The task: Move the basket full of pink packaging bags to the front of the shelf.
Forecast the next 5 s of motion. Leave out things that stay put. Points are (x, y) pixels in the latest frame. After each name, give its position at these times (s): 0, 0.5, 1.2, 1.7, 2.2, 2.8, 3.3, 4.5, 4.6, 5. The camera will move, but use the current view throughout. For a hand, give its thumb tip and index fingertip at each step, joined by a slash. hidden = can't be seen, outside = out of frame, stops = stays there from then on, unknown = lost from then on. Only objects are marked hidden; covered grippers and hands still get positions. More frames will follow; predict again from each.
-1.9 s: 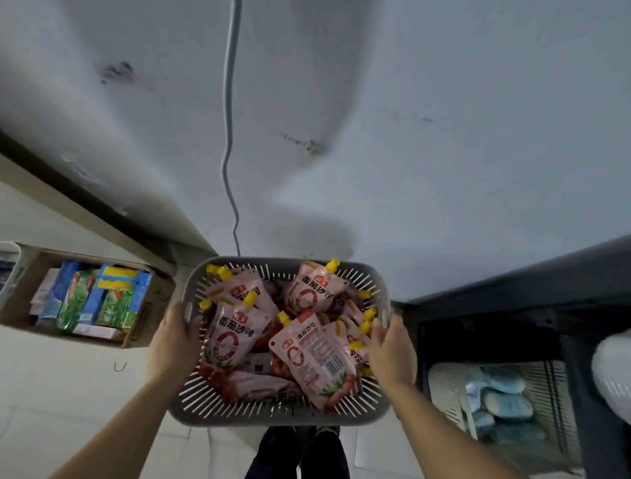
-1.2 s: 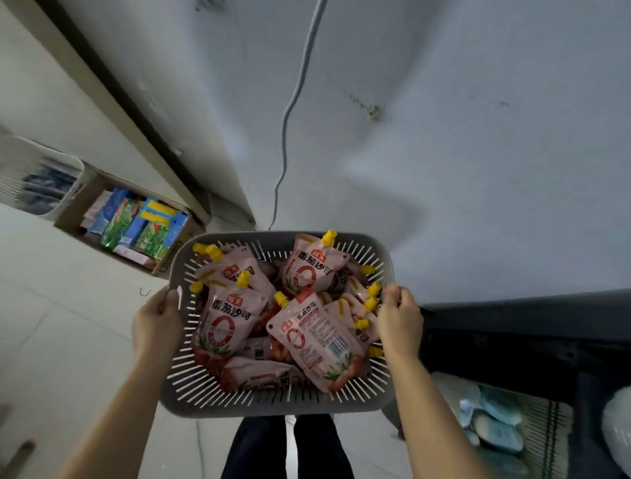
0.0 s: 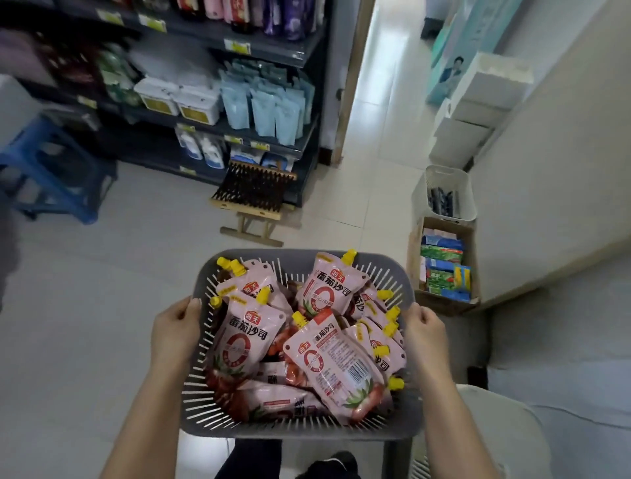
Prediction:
gray plastic basket: (301, 345) (198, 267) (153, 151) (94, 117) (15, 85) outside outside outside outside outside
pink ketchup pouch with yellow cap: (244, 338) (244, 338) (244, 338) (244, 338) (244, 338) (244, 338) (244, 338) (244, 338) (244, 338) outside
pink ketchup pouch with yellow cap: (335, 365) (335, 365) (335, 365) (335, 365) (335, 365) (335, 365) (335, 365) (335, 365) (335, 365) outside
left hand: (194, 298)/(208, 307) (73, 249)/(95, 259) (38, 171)/(59, 175) outside outside outside outside outside outside outside
right hand: (414, 304)/(400, 321) (289, 210)/(284, 229) (202, 93)/(200, 102) (136, 63)/(136, 73) (63, 38)/(59, 44) outside outside outside outside outside

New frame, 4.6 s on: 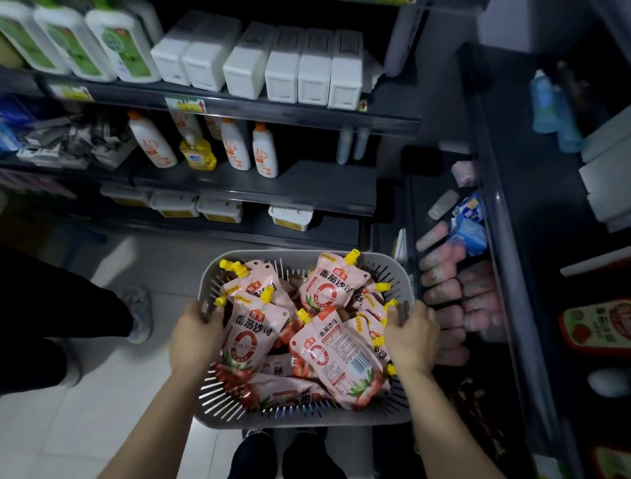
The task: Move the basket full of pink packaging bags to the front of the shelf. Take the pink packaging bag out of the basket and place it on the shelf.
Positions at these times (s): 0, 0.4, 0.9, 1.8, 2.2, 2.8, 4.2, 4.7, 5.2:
pink ketchup pouch with yellow cap: (249, 337) (262, 326) (261, 337) (315, 364) outside hidden hidden hidden hidden
pink ketchup pouch with yellow cap: (337, 358) (340, 352) (340, 351) (391, 392) outside hidden hidden hidden hidden
left hand: (219, 305)/(210, 306) (281, 331)/(256, 291) (260, 314)/(260, 309) (334, 341)/(317, 346) outside unknown
right hand: (395, 308)/(410, 307) (291, 350)/(318, 305) (300, 349)/(315, 312) (432, 402)/(423, 391) unknown

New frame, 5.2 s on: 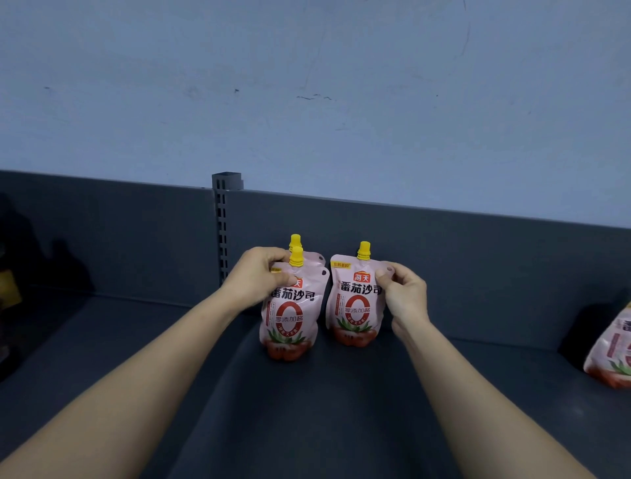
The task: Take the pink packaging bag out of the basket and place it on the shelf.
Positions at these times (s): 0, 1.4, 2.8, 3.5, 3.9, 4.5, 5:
left hand: (296, 283)/(299, 272) outside unknown
right hand: (381, 270)/(374, 266) (77, 397)/(85, 335) outside outside outside unknown

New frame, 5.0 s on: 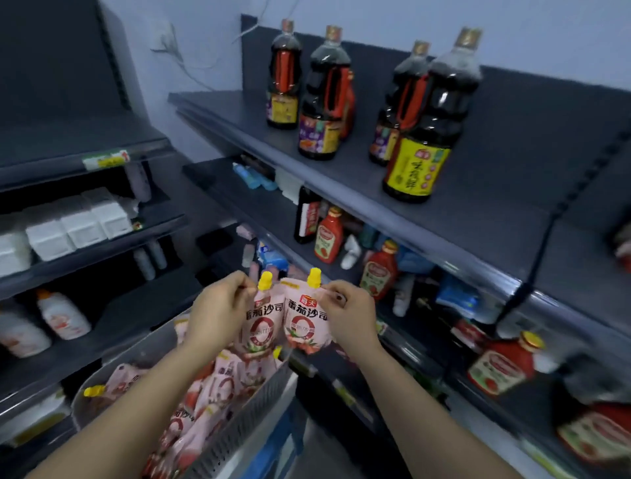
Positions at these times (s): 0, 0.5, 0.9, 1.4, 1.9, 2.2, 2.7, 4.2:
pink ketchup pouch with yellow cap: (261, 322) (485, 312) outside outside outside outside outside outside
pink ketchup pouch with yellow cap: (306, 318) (583, 333) outside outside outside outside outside outside
left hand: (249, 290)/(251, 297) (482, 257)/(489, 268) outside outside outside outside outside outside
right hand: (316, 294)/(313, 298) (609, 293)/(609, 301) outside outside outside outside outside outside

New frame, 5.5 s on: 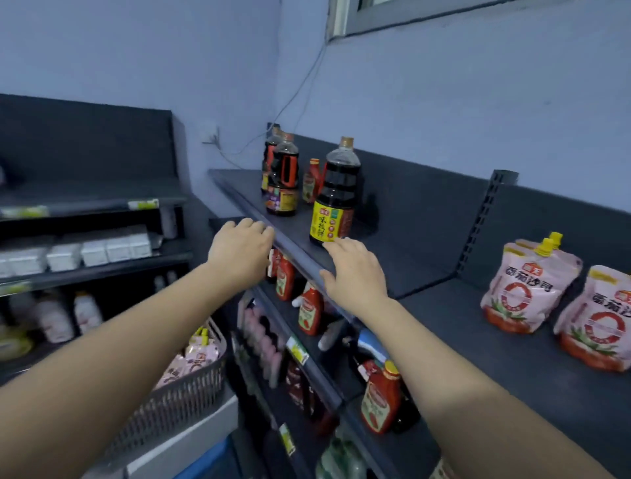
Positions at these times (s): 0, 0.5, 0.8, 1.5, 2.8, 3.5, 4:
pink ketchup pouch with yellow cap: hidden (156, 374) (156, 374) (161, 370) (141, 358) (200, 306) (292, 300)
pink ketchup pouch with yellow cap: hidden (185, 359) (185, 359) (190, 364) (180, 357) (240, 297) (342, 309)
left hand: (270, 258)/(269, 233) (135, 301)/(135, 281) (116, 324)/(116, 312) (162, 391)/(164, 386) (151, 352)/(150, 350) (213, 287)/(215, 285) (313, 270)/(309, 268)
right hand: (322, 268)/(325, 244) (201, 304)/(208, 290) (185, 323)/(190, 313) (193, 353)/(199, 348) (183, 346)/(186, 349) (259, 277)/(255, 277) (370, 278)/(361, 275)

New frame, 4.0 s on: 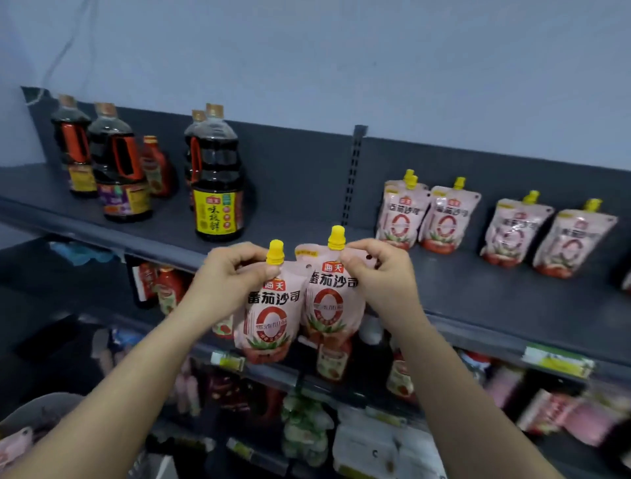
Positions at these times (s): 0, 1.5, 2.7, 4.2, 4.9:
pink ketchup pouch with yellow cap: (271, 312) (477, 234) (470, 227) (504, 222) hidden
pink ketchup pouch with yellow cap: (332, 294) (536, 249) (523, 242) (558, 239) hidden
left hand: (276, 270)/(280, 269) (474, 208)/(480, 208) (462, 204)/(460, 198) (396, 208)/(385, 192) (110, 393)/(82, 369)
right hand: (342, 254)/(338, 254) (545, 220)/(551, 215) (532, 213)/(531, 208) (440, 219)/(442, 184) (212, 353)/(202, 314)

